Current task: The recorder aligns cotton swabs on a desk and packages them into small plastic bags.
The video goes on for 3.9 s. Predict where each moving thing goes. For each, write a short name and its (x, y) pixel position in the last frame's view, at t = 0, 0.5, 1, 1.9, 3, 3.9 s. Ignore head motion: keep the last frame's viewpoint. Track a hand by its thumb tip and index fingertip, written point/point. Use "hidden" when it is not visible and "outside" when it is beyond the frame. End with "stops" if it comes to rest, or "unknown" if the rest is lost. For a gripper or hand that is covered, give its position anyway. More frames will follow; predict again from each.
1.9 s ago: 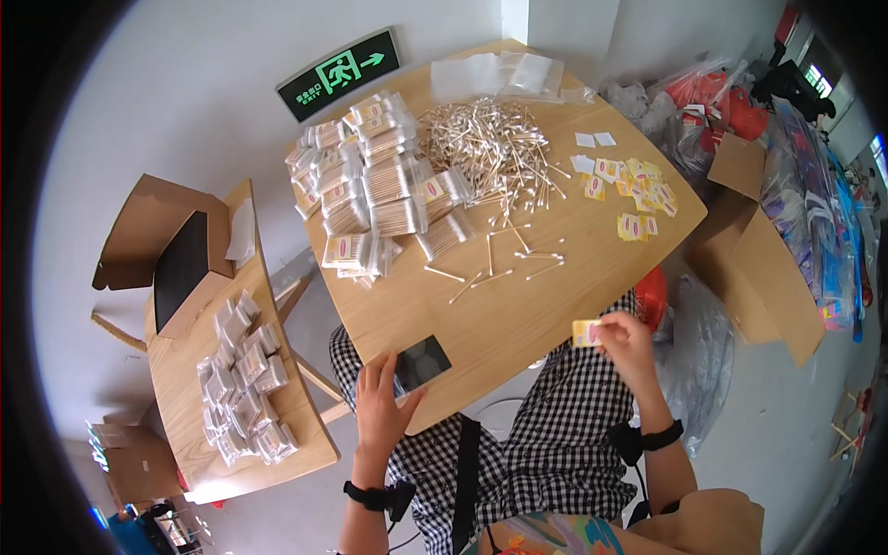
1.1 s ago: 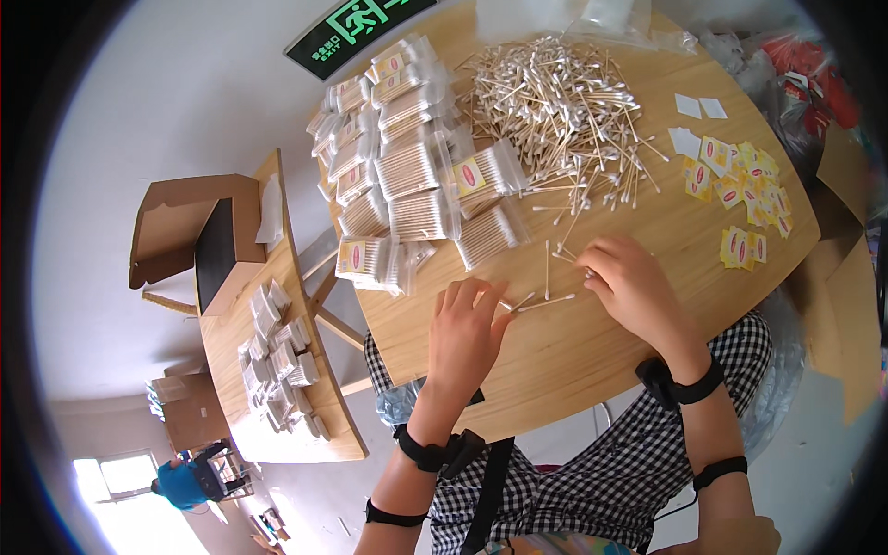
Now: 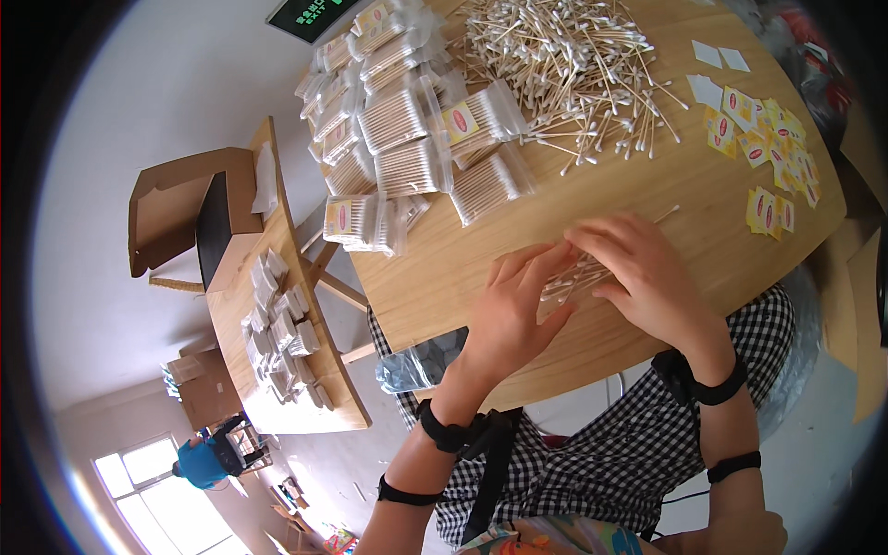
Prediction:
left hand: (568, 306)/(567, 245) (520, 299)/(521, 291) (538, 277)/(544, 270) (611, 340)/(537, 275) (623, 331)/(554, 262) unknown
right hand: (599, 287)/(582, 244) (603, 263)/(609, 261) (589, 277)/(585, 261) (603, 306)/(599, 275) (642, 253)/(643, 251) (610, 244)/(608, 235)

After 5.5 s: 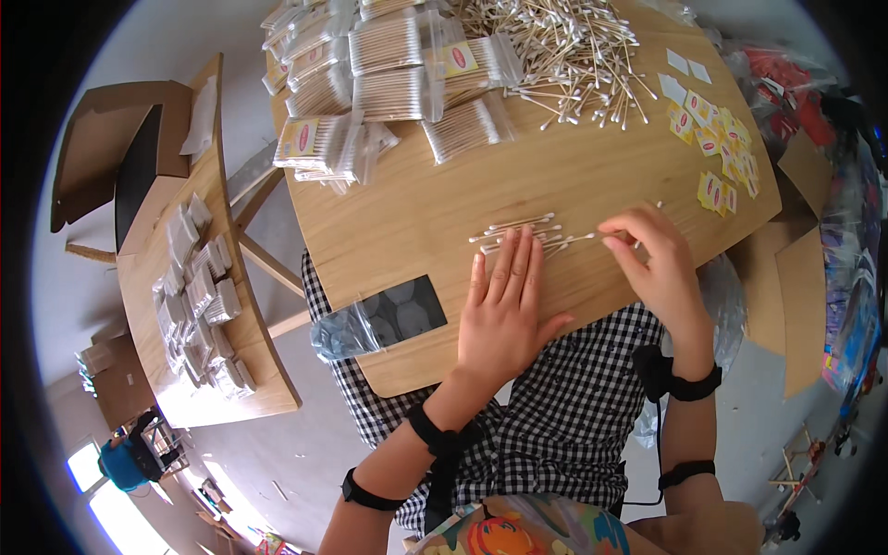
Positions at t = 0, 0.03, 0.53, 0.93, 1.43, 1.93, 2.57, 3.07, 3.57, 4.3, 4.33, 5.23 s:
bunch of cotton swabs: (519, 234) (523, 233) (523, 238) (516, 239) (536, 249) (536, 249) (523, 254) (521, 253) (513, 250) (514, 250) (513, 249) (523, 247)
cotton swab: (656, 207) (656, 207) (656, 207) (656, 207) (697, 255) hidden hidden hidden hidden hidden hidden hidden
cotton swab: (572, 240) (575, 242) (567, 242) (650, 207) hidden hidden hidden hidden hidden hidden hidden hidden
left hand: (568, 314)/(529, 235) (570, 320)/(532, 240) (578, 329)/(542, 246) (560, 319)/(522, 241) (527, 280)/(511, 214) (568, 310)/(516, 234) (545, 313)/(501, 232) (497, 257)/(419, 205) (460, 263)/(442, 201) (581, 327)/(528, 251) (580, 325)/(527, 250) (556, 296)/(515, 231)
right hand: (616, 238)/(617, 235) (603, 235)/(605, 232) (592, 236)/(594, 227) (666, 227)/(673, 225) (687, 272)/(695, 268) (602, 253)/(604, 245) (607, 268)/(613, 270) (582, 227)/(589, 203) (587, 236)/(559, 193) (557, 220)/(557, 202) (552, 222)/(551, 204) (593, 115)/(572, 103)

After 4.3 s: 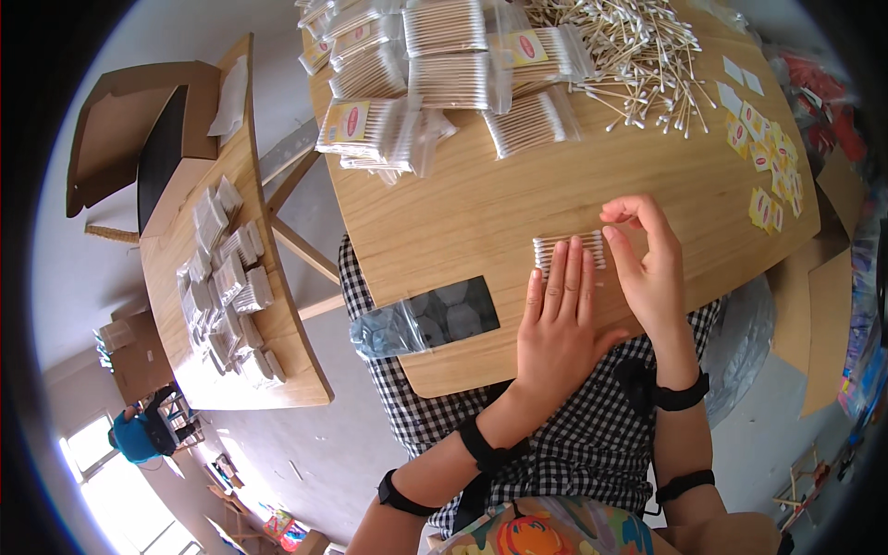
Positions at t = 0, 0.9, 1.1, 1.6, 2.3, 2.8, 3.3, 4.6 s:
bunch of cotton swabs: (569, 251) (580, 251) (579, 255) (572, 264) (579, 269) (576, 267) (573, 223) (578, 271)
small bunch of cotton swabs: hidden (625, 114) (622, 135) (573, 227) hidden hidden hidden hidden
small bunch of cotton swabs: hidden hidden hidden hidden (635, 196) (576, 229) hidden hidden
left hand: (629, 334)/(585, 254) (607, 302)/(576, 234) (603, 302)/(576, 235) (610, 291)/(561, 222) (620, 295)/(561, 222) (616, 294)/(555, 221) (616, 266)/(556, 184) (606, 319)/(560, 237)
right hand: (613, 228)/(614, 211) (656, 120)/(636, 106) (653, 139)/(651, 141) (597, 242)/(590, 226) (666, 205)/(668, 200) (596, 227)/(584, 216) (648, 246)/(643, 221) (628, 255)/(630, 228)

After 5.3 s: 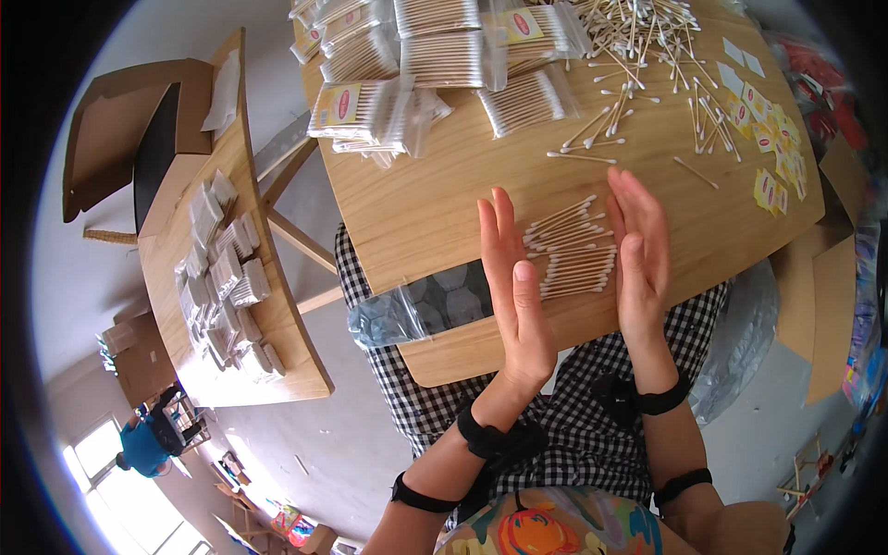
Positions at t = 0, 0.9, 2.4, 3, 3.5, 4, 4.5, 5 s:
cotton swab: hidden hidden (624, 216) (631, 219) (705, 224) (641, 246) hidden hidden
cotton swab: hidden hidden hidden (610, 220) (610, 220) (571, 199) (529, 178) (562, 210)
left hand: (515, 263)/(475, 201) (482, 244)/(476, 176) (609, 290)/(551, 205) (607, 289)/(546, 205) (603, 288)/(551, 204) (629, 258)/(647, 218) (535, 183)/(529, 172) (533, 235)/(521, 179)
right hand: (624, 235)/(632, 175) (673, 237)/(629, 172) (624, 214)/(628, 204) (669, 229)/(669, 214) (721, 254)/(722, 243) (660, 272)/(659, 261) (775, 298)/(777, 280) (656, 243)/(654, 222)

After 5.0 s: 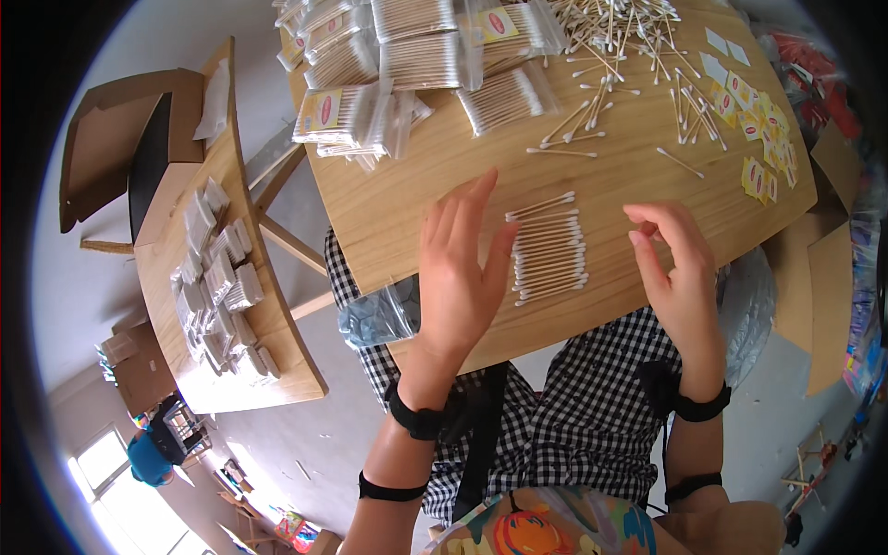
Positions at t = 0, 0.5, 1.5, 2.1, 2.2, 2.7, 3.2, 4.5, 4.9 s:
left hand: (513, 231)/(499, 175) (600, 292)/(537, 203) (466, 314)/(426, 247) (491, 292)/(461, 213) (479, 280)/(453, 203) (500, 270)/(471, 181) (496, 298)/(494, 280) (513, 254)/(505, 248) (509, 255)/(499, 246)
right hand: (639, 233)/(636, 213) (584, 242)/(579, 230) (627, 312)/(649, 246) (627, 248)/(607, 179) (653, 236)/(618, 171) (639, 218)/(594, 164) (542, 219)/(552, 159) (549, 230)/(546, 184) (553, 238)/(549, 226)

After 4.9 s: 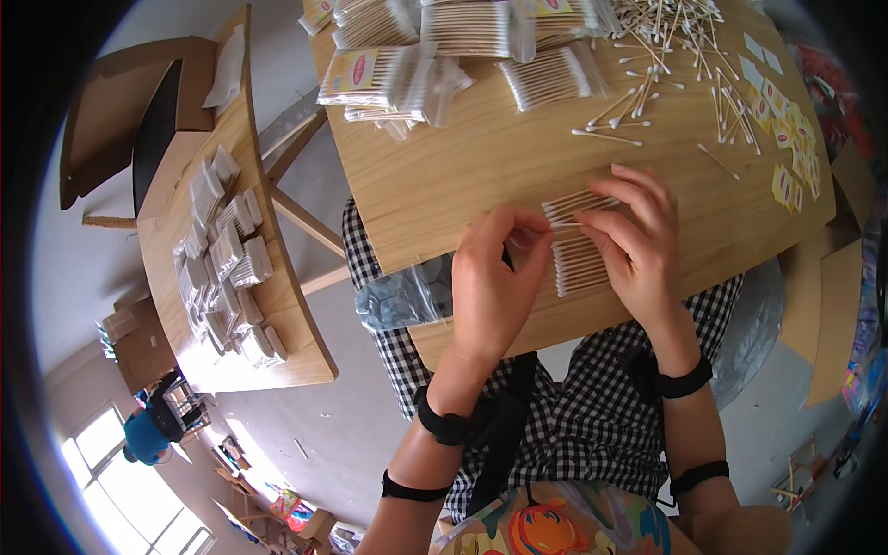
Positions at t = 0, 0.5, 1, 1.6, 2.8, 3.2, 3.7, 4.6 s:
cotton swab: (572, 225) (622, 252) (634, 251) (643, 243) hidden hidden hidden hidden
left hand: (545, 240)/(536, 230) (538, 253)/(534, 243) (550, 247)/(541, 239) (566, 240)/(565, 233) (585, 281)/(573, 189) (626, 326)/(587, 223) (587, 306)/(507, 197) (531, 288)/(483, 180)
right hand: (592, 225)/(590, 213) (636, 260)/(634, 251) (643, 263)/(633, 255) (644, 256)/(635, 250) (785, 283)/(798, 268) (674, 271)/(687, 231) (686, 225)/(654, 172) (701, 245)/(657, 173)

